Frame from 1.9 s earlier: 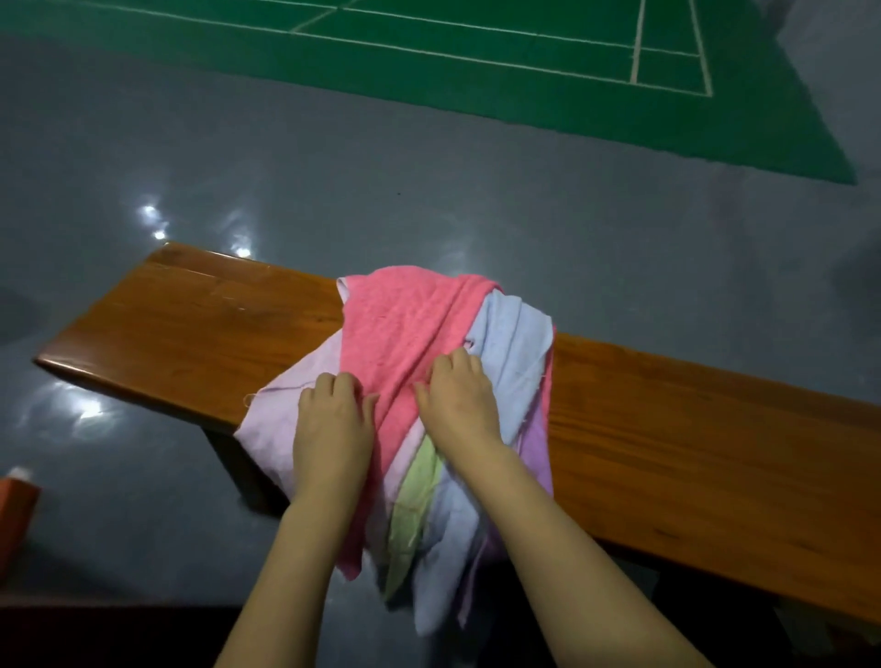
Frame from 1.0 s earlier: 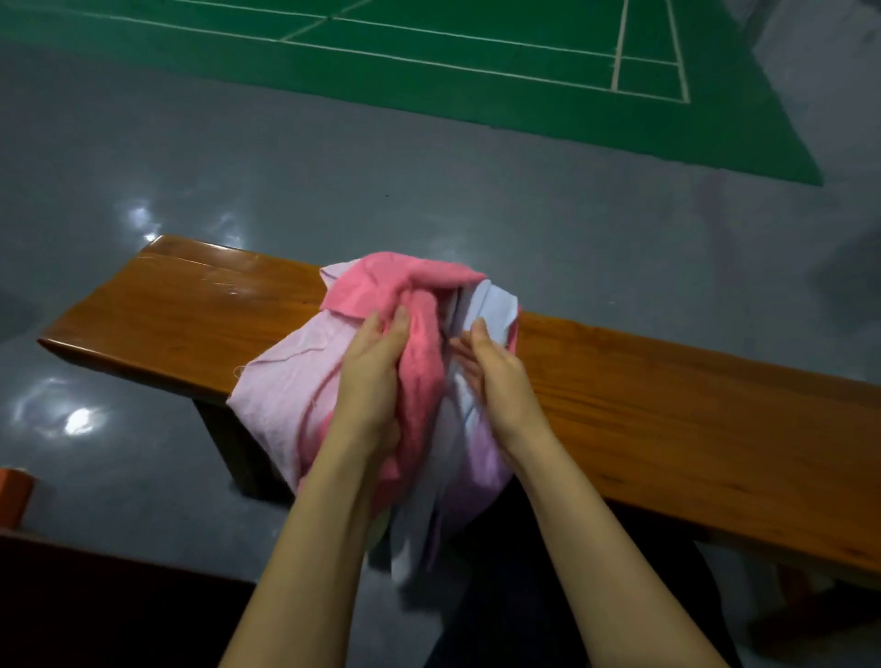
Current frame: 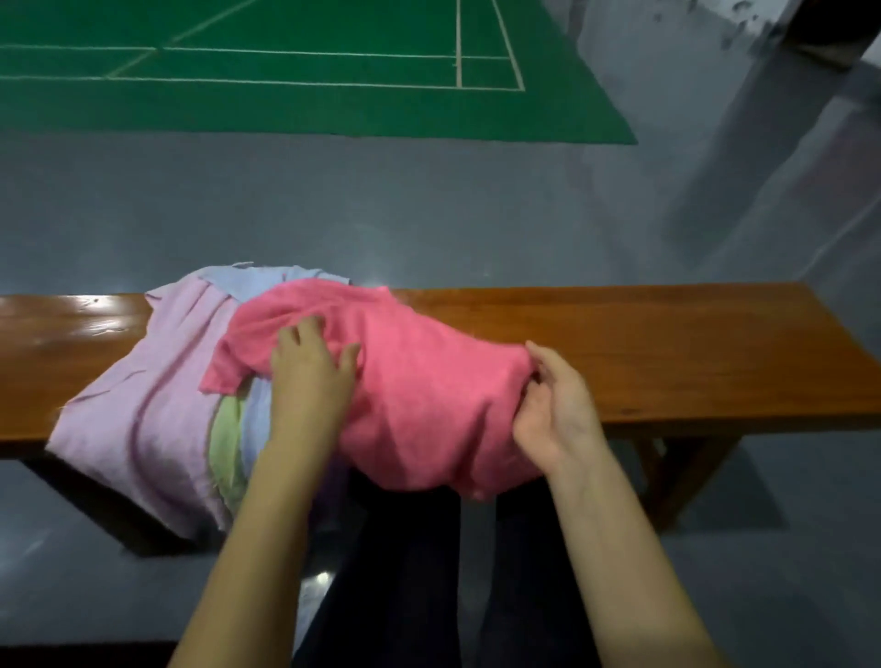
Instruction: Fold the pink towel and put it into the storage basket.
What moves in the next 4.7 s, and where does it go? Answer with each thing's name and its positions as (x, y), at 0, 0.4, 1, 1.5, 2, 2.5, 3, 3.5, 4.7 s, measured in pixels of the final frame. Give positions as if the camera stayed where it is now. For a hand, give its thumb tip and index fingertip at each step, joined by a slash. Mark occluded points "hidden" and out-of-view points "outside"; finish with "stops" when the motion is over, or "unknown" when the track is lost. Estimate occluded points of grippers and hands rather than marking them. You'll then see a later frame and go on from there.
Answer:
pink towel: (399, 386) (374, 369) (379, 378) (378, 384) (362, 368) (384, 429) (385, 395) (431, 464) (432, 431)
left hand: (354, 348)/(327, 332) (434, 399)/(426, 422) (384, 433)/(388, 423) (364, 404)/(366, 407) (452, 417)/(447, 367) (329, 382)/(317, 403) (437, 429)/(429, 442) (442, 432)/(451, 382) (453, 423)/(456, 375)
right hand: (513, 344)/(497, 342) (459, 374)/(427, 373) (454, 401)/(459, 415) (503, 378)/(505, 401) (449, 389)/(452, 410) (480, 416)/(484, 422) (418, 430)/(435, 434) (434, 420)/(440, 426) (446, 403)/(433, 380)

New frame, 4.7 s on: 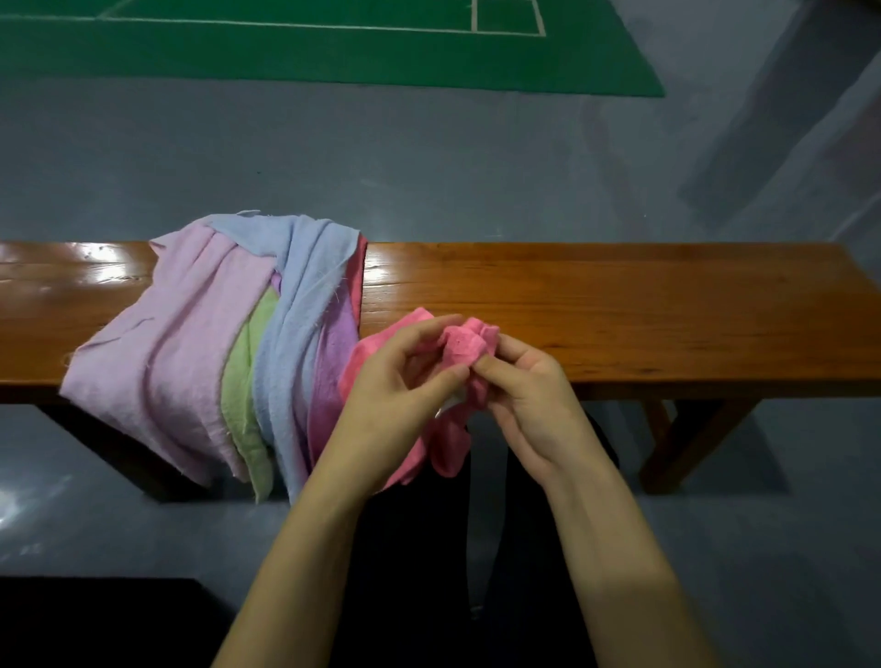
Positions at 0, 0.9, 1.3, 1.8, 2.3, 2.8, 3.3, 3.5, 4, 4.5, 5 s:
pink towel: (447, 379) (469, 400) (445, 422) (429, 427) (428, 424) (428, 428) (437, 433) (445, 438) (441, 432) (429, 386) (421, 235)
left hand: (470, 371)/(474, 322) (489, 344)/(474, 354) (456, 398)/(420, 399) (332, 418)/(317, 415) (320, 406)/(291, 397) (299, 405)/(248, 416) (308, 441)/(278, 441) (323, 458)/(296, 460) (274, 418)/(274, 412) (249, 324)/(245, 316) outside
right hand: (462, 352)/(449, 328) (492, 340)/(464, 340) (531, 349)/(499, 354) (584, 376)/(560, 379) (596, 370)/(573, 375) (616, 374)/(594, 375) (635, 384)/(612, 385) (643, 387)/(619, 386) (635, 384)/(614, 382) (647, 296)/(624, 303) (853, 43)/(783, 96)

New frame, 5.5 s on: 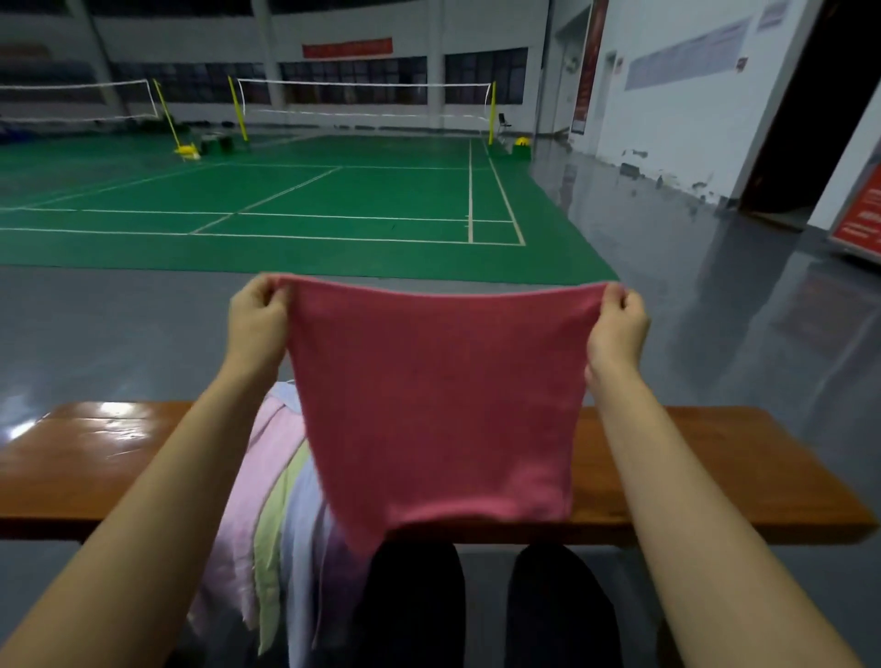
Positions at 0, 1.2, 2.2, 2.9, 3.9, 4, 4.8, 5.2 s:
pink towel: (440, 406) (479, 475) (476, 450) (510, 478) (493, 466) (507, 441) (480, 322) (451, 517)
left hand: (291, 287)/(305, 288) (403, 444)/(404, 447) (412, 425)/(408, 423) (436, 524)/(450, 481) (423, 447)/(424, 428) (423, 401)/(437, 393) (405, 291)/(420, 295) (401, 500)/(407, 510)
right hand: (617, 282)/(599, 300) (397, 458)/(398, 453) (420, 453)/(421, 443) (454, 484)/(449, 479) (549, 395)/(547, 394) (571, 365)/(571, 364) (565, 295)/(560, 290) (519, 494)/(514, 490)

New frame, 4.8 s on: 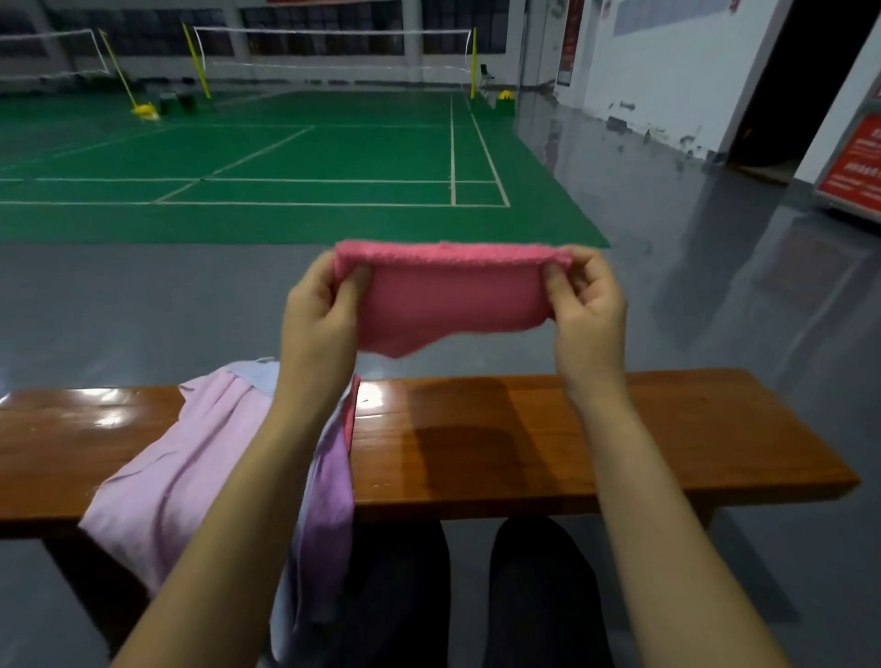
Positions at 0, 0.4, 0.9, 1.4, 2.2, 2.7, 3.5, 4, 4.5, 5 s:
pink towel: (452, 296) (431, 503) (419, 482) (418, 484) (437, 453) (568, 458) outside outside outside outside
left hand: (363, 263)/(381, 267) (378, 488)/(384, 498) (368, 431)/(368, 430) (380, 440)/(356, 439) (416, 427)/(404, 436) (529, 406)/(532, 411) outside outside outside outside
right hand: (549, 262)/(542, 256) (502, 475)/(497, 471) (462, 423)/(459, 428) (444, 468)/(479, 467) (458, 432)/(463, 430) (621, 436)/(619, 428) outside unknown

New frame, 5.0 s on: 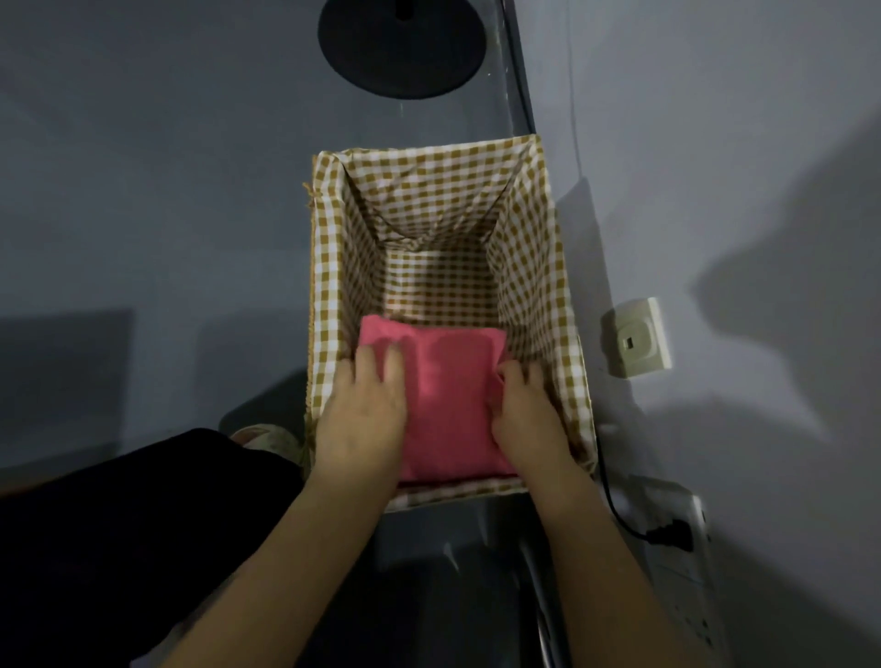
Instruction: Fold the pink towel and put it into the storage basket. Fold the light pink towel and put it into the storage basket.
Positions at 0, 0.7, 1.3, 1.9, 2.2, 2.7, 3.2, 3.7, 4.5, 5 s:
pink towel: (438, 402) (428, 405) (436, 403) (441, 403) (427, 410) (435, 398) (440, 382) (448, 393) (448, 407) (448, 407)
left hand: (392, 396)/(392, 328) (402, 416)/(401, 355) (392, 428)/(405, 358) (395, 443)/(410, 364) (397, 451)/(400, 372) (395, 473)/(395, 386) (377, 343)/(409, 308) (409, 421)/(426, 350) (420, 394)/(408, 393) outside
right hand: (499, 390)/(495, 366) (481, 435)/(432, 381) (482, 476)/(466, 354) (474, 463)/(461, 367) (463, 458)/(453, 363) (471, 450)/(460, 351) (479, 423)/(456, 338) (481, 434)/(460, 348) (458, 344)/(460, 337) outside/(53, 391)

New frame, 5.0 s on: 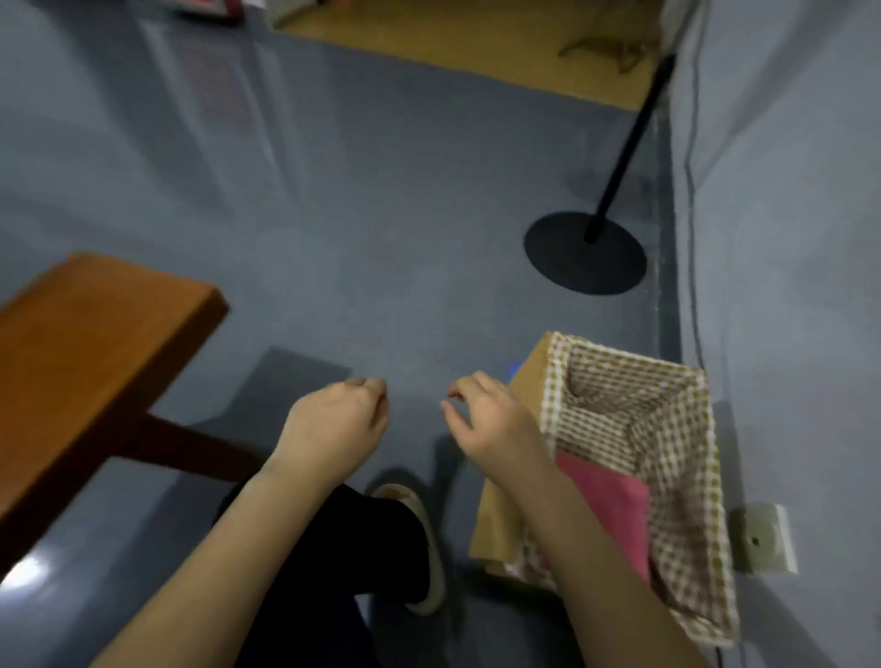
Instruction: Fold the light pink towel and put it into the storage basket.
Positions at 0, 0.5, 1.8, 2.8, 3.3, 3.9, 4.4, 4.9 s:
left hand: (388, 392)/(378, 395) outside unknown
right hand: (443, 401)/(452, 405) outside unknown

